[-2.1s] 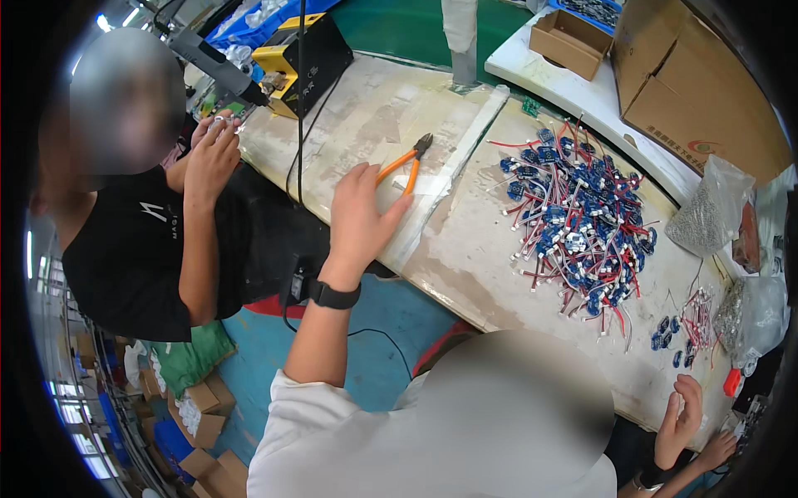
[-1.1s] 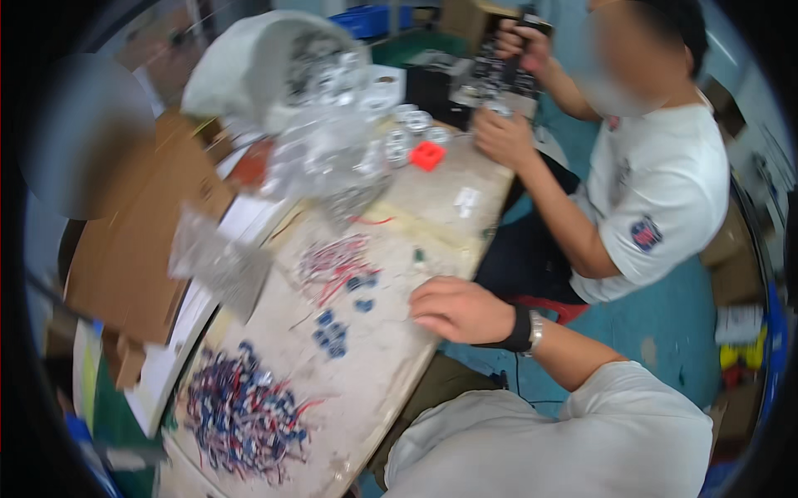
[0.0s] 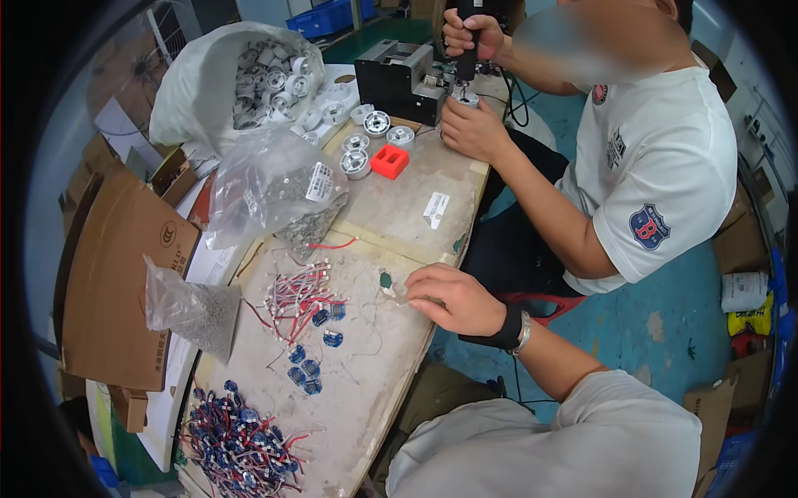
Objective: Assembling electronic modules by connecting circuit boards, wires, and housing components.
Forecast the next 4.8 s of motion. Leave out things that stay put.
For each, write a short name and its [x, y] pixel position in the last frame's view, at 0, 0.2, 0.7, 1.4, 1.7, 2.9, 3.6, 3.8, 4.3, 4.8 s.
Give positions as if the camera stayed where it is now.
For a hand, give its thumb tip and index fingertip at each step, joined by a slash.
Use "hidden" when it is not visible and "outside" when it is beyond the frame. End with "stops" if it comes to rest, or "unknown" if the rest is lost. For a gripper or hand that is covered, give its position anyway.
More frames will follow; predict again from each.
round white plastic housing: [465, 101] [465, 101] [465, 101] [338, 212] [372, 336] [390, 401] [395, 408] [391, 409] stops
left hand: outside outside outside outside [335, 481]/[298, 457] [339, 490]/[312, 488] [287, 466]/[273, 456] [284, 465]/[273, 458] [261, 487]/[256, 485] [280, 460]/[267, 453]

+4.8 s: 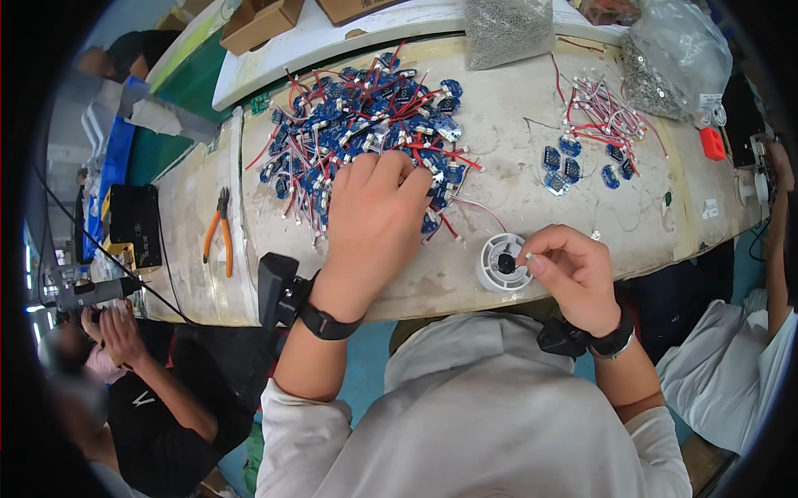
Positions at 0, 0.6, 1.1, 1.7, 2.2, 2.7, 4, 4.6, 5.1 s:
round white plastic housing: [505, 263] [500, 262] [498, 275] [516, 294] [513, 302] [514, 310] [485, 244] [485, 244] [469, 248]
small blue circuit board with red wire: hidden [434, 262] [467, 253] [483, 268] [483, 274] [491, 285] [468, 278] [475, 284] [445, 287]
left hand: [419, 202]/[425, 180] [409, 265]/[404, 220] [456, 250]/[455, 228] [479, 269]/[479, 245] [482, 280]/[482, 257] [491, 291]/[491, 275] [467, 286]/[467, 263] [473, 293]/[472, 271] [444, 295]/[444, 273]
right hand: [531, 262]/[526, 252] [515, 260]/[513, 248] [505, 259]/[507, 252] [504, 270]/[506, 274] [508, 283]/[509, 282] [515, 289]/[517, 290] [492, 287]/[492, 284] [495, 296]/[489, 292] [498, 261]/[495, 230]

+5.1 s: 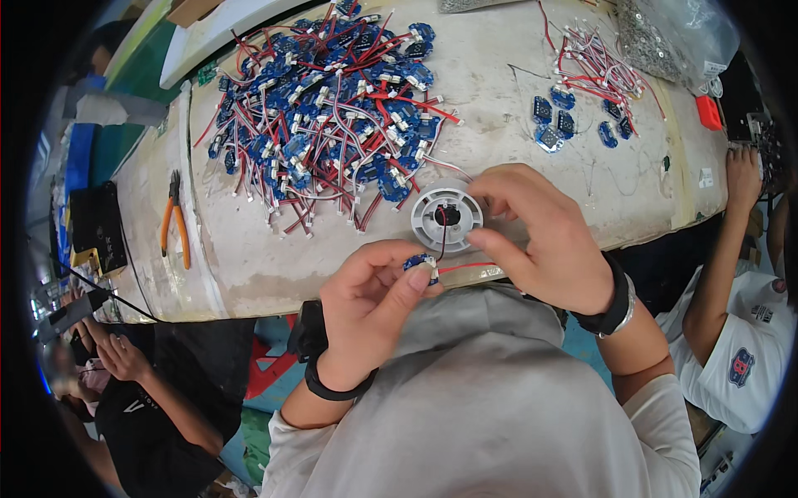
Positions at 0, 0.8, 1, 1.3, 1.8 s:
round white plastic housing: [446, 218] [354, 281] [286, 301] [213, 309] [176, 315]
small blue circuit board with red wire: [420, 265] [344, 347] [301, 355] [232, 351] [205, 347]
left hand: [420, 276]/[418, 249] [277, 298]/[299, 262] [266, 308]/[263, 260] [214, 317]/[203, 283] [190, 326]/[168, 304]
right hand: [483, 231]/[478, 194] [375, 257]/[355, 234] [288, 275]/[270, 260] [212, 298]/[202, 276] [184, 316]/[168, 292]

